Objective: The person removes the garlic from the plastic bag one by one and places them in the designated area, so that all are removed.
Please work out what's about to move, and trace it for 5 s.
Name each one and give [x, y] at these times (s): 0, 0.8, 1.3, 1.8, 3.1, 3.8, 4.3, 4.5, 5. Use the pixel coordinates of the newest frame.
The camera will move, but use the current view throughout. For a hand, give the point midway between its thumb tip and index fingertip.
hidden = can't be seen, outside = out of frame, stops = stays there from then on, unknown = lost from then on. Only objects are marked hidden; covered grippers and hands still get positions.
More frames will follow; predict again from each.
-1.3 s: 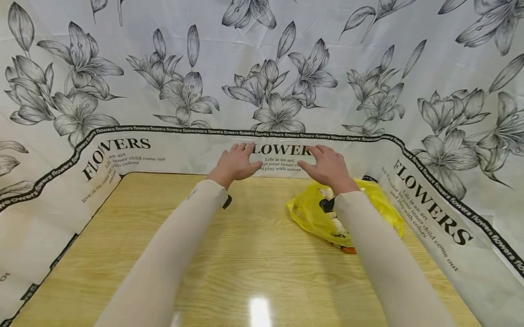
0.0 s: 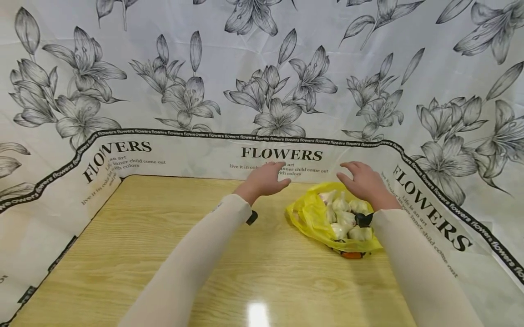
white garlic bulb: [359, 233] [359, 233] [359, 233] [359, 233] [361, 234] [360, 235] [356, 234] [353, 235] [342, 235]
purple-tinged garlic bulb: [364, 219] [364, 219] [364, 219] [364, 219] [366, 220] [366, 220] [361, 221] [359, 221] [348, 220]
left hand: [296, 171] [307, 187] [311, 194] [315, 198] [314, 208] [313, 210] [309, 209] [305, 210] [295, 209]
right hand: [346, 169] [365, 183] [373, 189] [379, 194] [393, 209] [391, 210] [385, 209] [382, 210] [372, 209]

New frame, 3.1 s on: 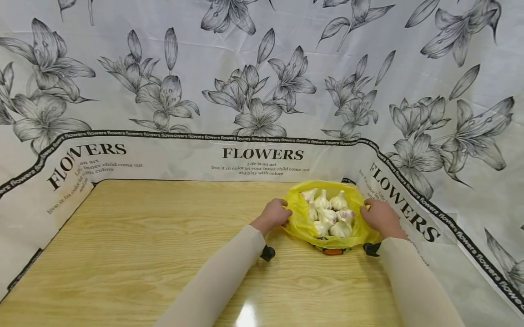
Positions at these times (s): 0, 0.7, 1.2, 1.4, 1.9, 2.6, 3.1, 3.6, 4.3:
yellow plastic bag of garlic: [328, 216] [328, 217] [325, 217] [322, 217] [312, 217] [297, 216] [283, 216] [272, 216] [253, 216]
white garlic bulb: [341, 230] [340, 231] [336, 231] [332, 232] [322, 232] [308, 231] [294, 231] [283, 230] [264, 230]
purple-tinged garlic bulb: [346, 216] [345, 217] [341, 217] [339, 217] [328, 217] [315, 217] [302, 218] [290, 217] [273, 216]
left hand: [297, 207] [296, 208] [291, 208] [288, 209] [277, 208] [263, 207] [249, 207] [237, 208] [218, 207]
right hand: [370, 205] [368, 205] [363, 205] [360, 206] [350, 206] [336, 207] [323, 208] [311, 207] [294, 206]

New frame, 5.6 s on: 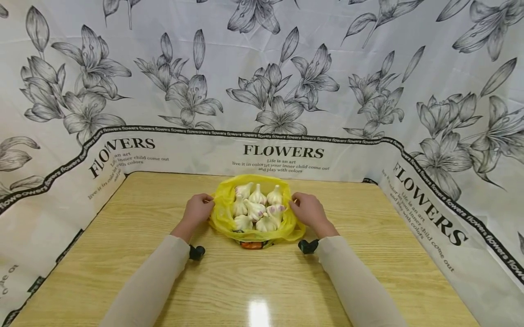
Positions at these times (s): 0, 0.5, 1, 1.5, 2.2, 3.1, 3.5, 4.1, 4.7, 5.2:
white garlic bulb: [267, 224] [267, 225] [266, 225] [266, 225] [266, 225] [266, 225] [264, 225] [267, 223] [277, 211] [294, 198]
right hand: [299, 202] [301, 199] [299, 197] [293, 196] [277, 208] [271, 216] [273, 215] [275, 212] [287, 199] [305, 186]

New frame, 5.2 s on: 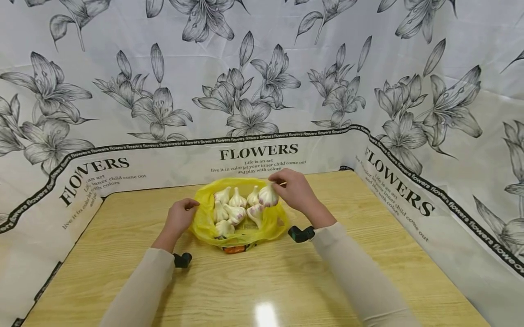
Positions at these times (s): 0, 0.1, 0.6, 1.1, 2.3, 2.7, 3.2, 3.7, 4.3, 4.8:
white garlic bulb: [268, 195] [271, 194] [285, 187] [301, 185] [319, 190] [320, 192] stops
right hand: [278, 182] [281, 180] [296, 175] [310, 173] [329, 177] [330, 180] [328, 182] [318, 177] [295, 176] [276, 181]

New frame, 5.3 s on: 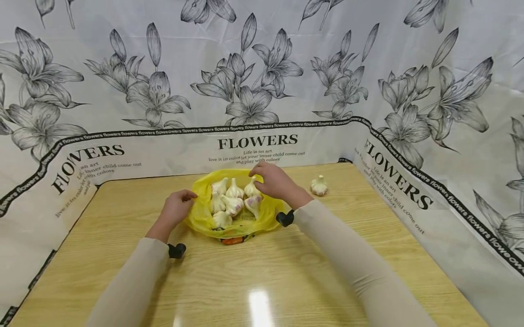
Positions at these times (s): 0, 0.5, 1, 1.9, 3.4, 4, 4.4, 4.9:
purple-tinged garlic bulb: [253, 204] [253, 204] [250, 205] [252, 199] [274, 180] [299, 178] [312, 181] [325, 185]
right hand: [260, 181] [255, 195] [255, 200] [257, 194] [283, 178] [308, 177] [321, 179] [334, 184]

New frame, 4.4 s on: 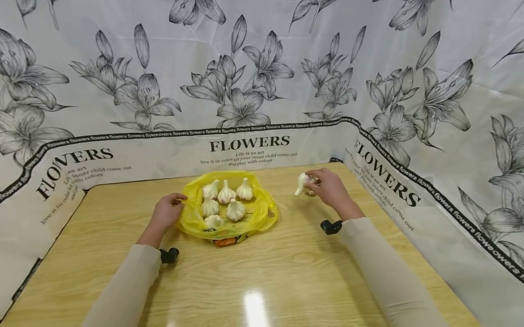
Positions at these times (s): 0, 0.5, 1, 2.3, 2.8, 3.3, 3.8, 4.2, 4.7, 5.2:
purple-tinged garlic bulb: [304, 181] [317, 184] [323, 189] [326, 189] [325, 189] stops
right hand: [313, 179] [326, 183] [330, 187] [332, 186] [333, 184] [329, 177] [310, 170] [298, 168] [283, 172] [263, 178]

